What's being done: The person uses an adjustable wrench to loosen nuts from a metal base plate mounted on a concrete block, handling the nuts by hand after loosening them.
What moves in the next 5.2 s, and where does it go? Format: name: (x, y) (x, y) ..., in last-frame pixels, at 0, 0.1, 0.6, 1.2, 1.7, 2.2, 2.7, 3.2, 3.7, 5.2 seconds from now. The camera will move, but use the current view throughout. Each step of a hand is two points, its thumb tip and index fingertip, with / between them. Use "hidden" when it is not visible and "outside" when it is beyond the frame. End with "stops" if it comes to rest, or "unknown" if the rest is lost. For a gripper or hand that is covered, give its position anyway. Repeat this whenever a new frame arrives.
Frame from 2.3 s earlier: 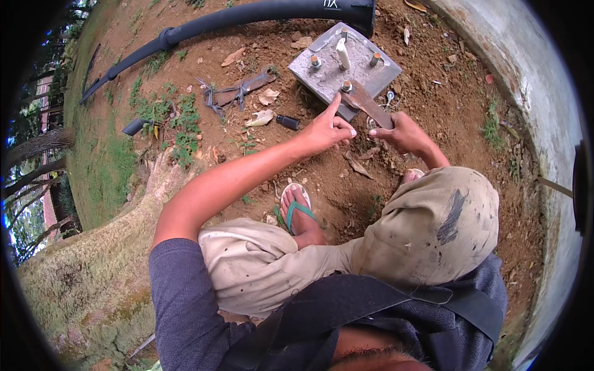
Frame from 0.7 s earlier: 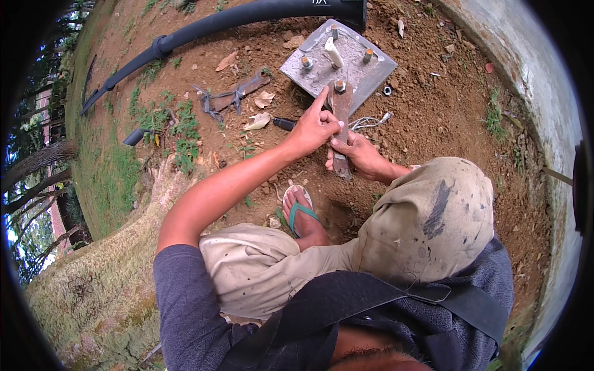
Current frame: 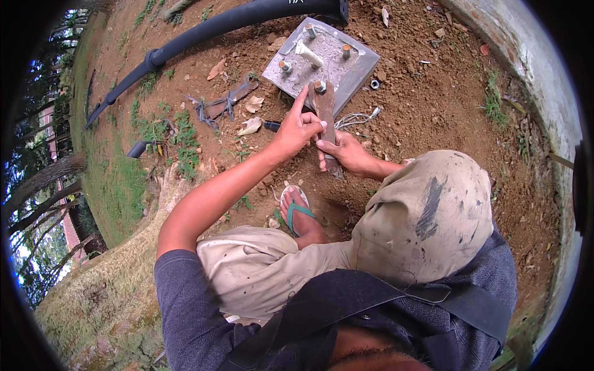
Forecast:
rusty flat wrench: (327, 126) (325, 126) (354, 93) (328, 127) (353, 100) (347, 114) (331, 124) (348, 98) (345, 108) (341, 123)
right hand: (318, 140)/(316, 142) (318, 142)/(318, 143) (367, 109)/(380, 110) (326, 145)/(320, 145) (358, 114)/(370, 121) (349, 132)/(359, 143) (329, 134)/(326, 145) (361, 103)/(369, 118) (353, 120)/(357, 132) (342, 130)/(338, 141)

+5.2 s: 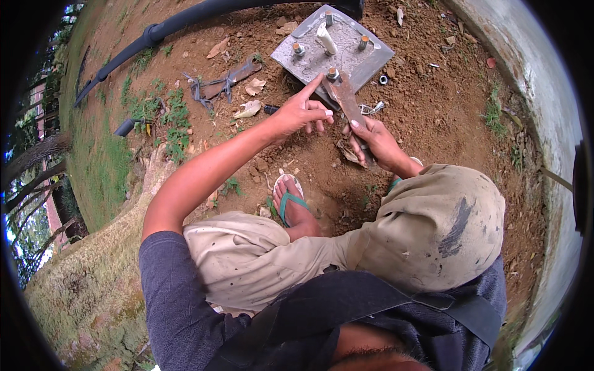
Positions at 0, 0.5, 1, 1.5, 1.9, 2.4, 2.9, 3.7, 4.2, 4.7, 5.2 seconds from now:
rusty flat wrench: (352, 113) (354, 107) (369, 86) (353, 112) (350, 109) (370, 84) (372, 90) (340, 114) (345, 112) (369, 78) (354, 112)
left hand: (331, 113)/(319, 76) (333, 107)/(320, 72) (339, 122)/(325, 84) (338, 124)/(321, 78) (337, 119)/(316, 74) (340, 129)/(323, 82) (341, 127)/(327, 86) (331, 112)/(315, 73) (331, 114)/(315, 75) (345, 127)/(325, 88) (340, 116)/(323, 78)
right hand: (353, 121)/(347, 132) (355, 115)/(349, 127) (385, 93)/(392, 106) (354, 117)/(348, 131) (351, 116)/(345, 129) (379, 90)/(389, 104) (388, 98)/(395, 115) (336, 123)/(328, 123) (343, 120)/(336, 126) (384, 81)/(390, 93) (356, 119)/(350, 130)

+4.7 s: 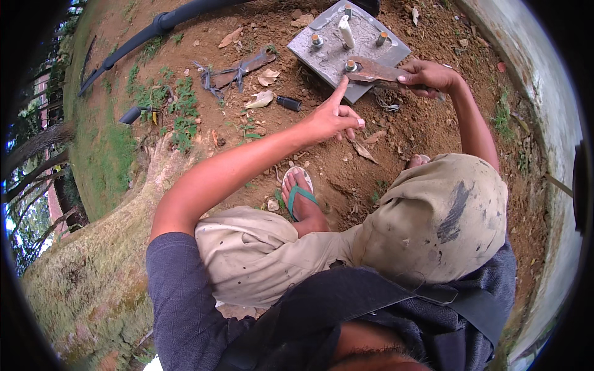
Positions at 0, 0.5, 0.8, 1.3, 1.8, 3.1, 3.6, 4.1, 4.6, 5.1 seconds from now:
rusty flat wrench: (385, 74) (370, 106) (371, 101) (387, 78) (364, 105) (364, 104) (387, 75) (379, 96) (356, 109) (381, 86)
left hand: (362, 121)/(342, 81) (357, 109)/(340, 70) (354, 102)/(338, 64) (358, 116)/(341, 74) (353, 101)/(336, 64) (355, 98)/(338, 62) (366, 118)/(341, 75) (359, 115)/(340, 73) (351, 105)/(336, 66) (356, 115)/(337, 71)
right hand: (400, 78)/(406, 90) (372, 114)/(365, 124) (372, 109)/(367, 120) (399, 88)/(407, 97) (363, 112)/(359, 122) (360, 112)/(355, 122) (398, 78)/(405, 90) (386, 110)/(386, 121) (353, 121)/(344, 122) (392, 95)/(390, 110)

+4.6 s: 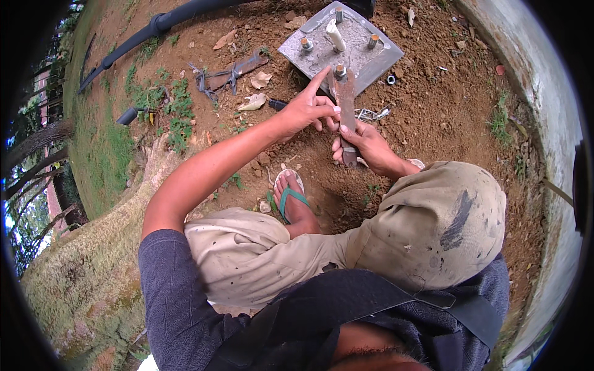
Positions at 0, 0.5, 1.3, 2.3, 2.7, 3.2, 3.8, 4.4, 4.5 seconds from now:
rusty flat wrench: (346, 113) (371, 89) (353, 111) (375, 101) (358, 110) (376, 78) (363, 111) (375, 85) (377, 80)
left hand: (339, 110)/(326, 70) (345, 120)/(327, 74) (344, 111)/(329, 71) (348, 128)/(336, 87) (342, 116)/(327, 77) (353, 128)/(331, 85) (345, 122)/(329, 83) (350, 123)/(328, 82) (355, 124)/(331, 84)
right hand: (342, 125)/(334, 126) (383, 98)/(381, 114) (351, 120)/(343, 123) (385, 113)/(388, 129) (358, 117)/(352, 132) (387, 84)/(396, 100) (363, 121)/(356, 134) (383, 91)/(387, 108) (386, 84)/(395, 101)

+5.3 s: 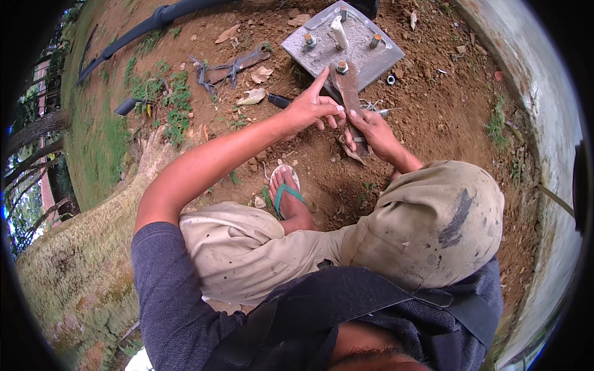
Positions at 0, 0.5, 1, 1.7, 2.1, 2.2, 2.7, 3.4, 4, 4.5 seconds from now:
rusty flat wrench: (352, 107) (371, 82) (349, 107) (380, 82) (359, 102) (354, 102) (361, 99) (370, 102) (360, 101) (372, 94)
left hand: (342, 108)/(322, 71) (348, 123)/(330, 82) (343, 109)/(326, 71) (354, 130)/(336, 80) (346, 119)/(326, 74) (343, 113)/(322, 70) (345, 118)/(324, 73) (347, 128)/(334, 84) (346, 119)/(329, 73) (346, 121)/(328, 75)
right hand: (353, 109)/(345, 125) (384, 87)/(391, 108) (346, 113)/(339, 125) (391, 89)/(398, 107) (360, 111)/(354, 126) (356, 109)/(349, 124) (364, 104)/(358, 123) (376, 110)/(372, 128) (362, 107)/(355, 124) (377, 104)/(378, 123)

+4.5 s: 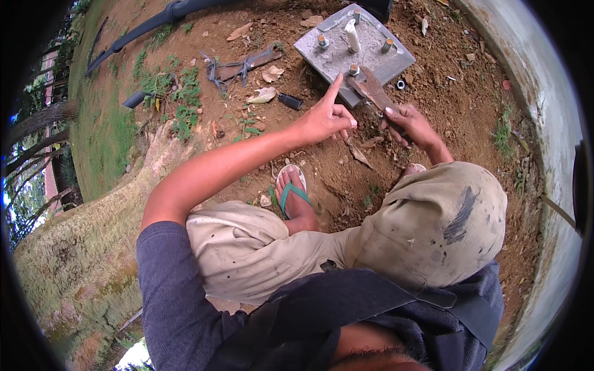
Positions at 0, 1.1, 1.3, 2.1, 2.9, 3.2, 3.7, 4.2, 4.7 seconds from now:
rusty flat wrench: (380, 97) (350, 110) (347, 111) (382, 94) (379, 92) (384, 88) (359, 112) (385, 79) (367, 109)
left hand: (353, 124)/(337, 78) (345, 101)/(337, 68) (344, 101)/(338, 68) (351, 113)/(342, 79) (348, 114)/(339, 77) (354, 122)/(343, 80) (347, 110)/(337, 71) (354, 123)/(339, 80) (350, 113)/(335, 73)
right hand: (384, 108)/(385, 127) (345, 115)/(337, 122) (340, 117)/(333, 123) (391, 104)/(391, 119) (389, 100)/(389, 114) (398, 96)/(402, 111) (356, 122)/(347, 126) (395, 85)/(402, 100) (364, 118)/(357, 127)

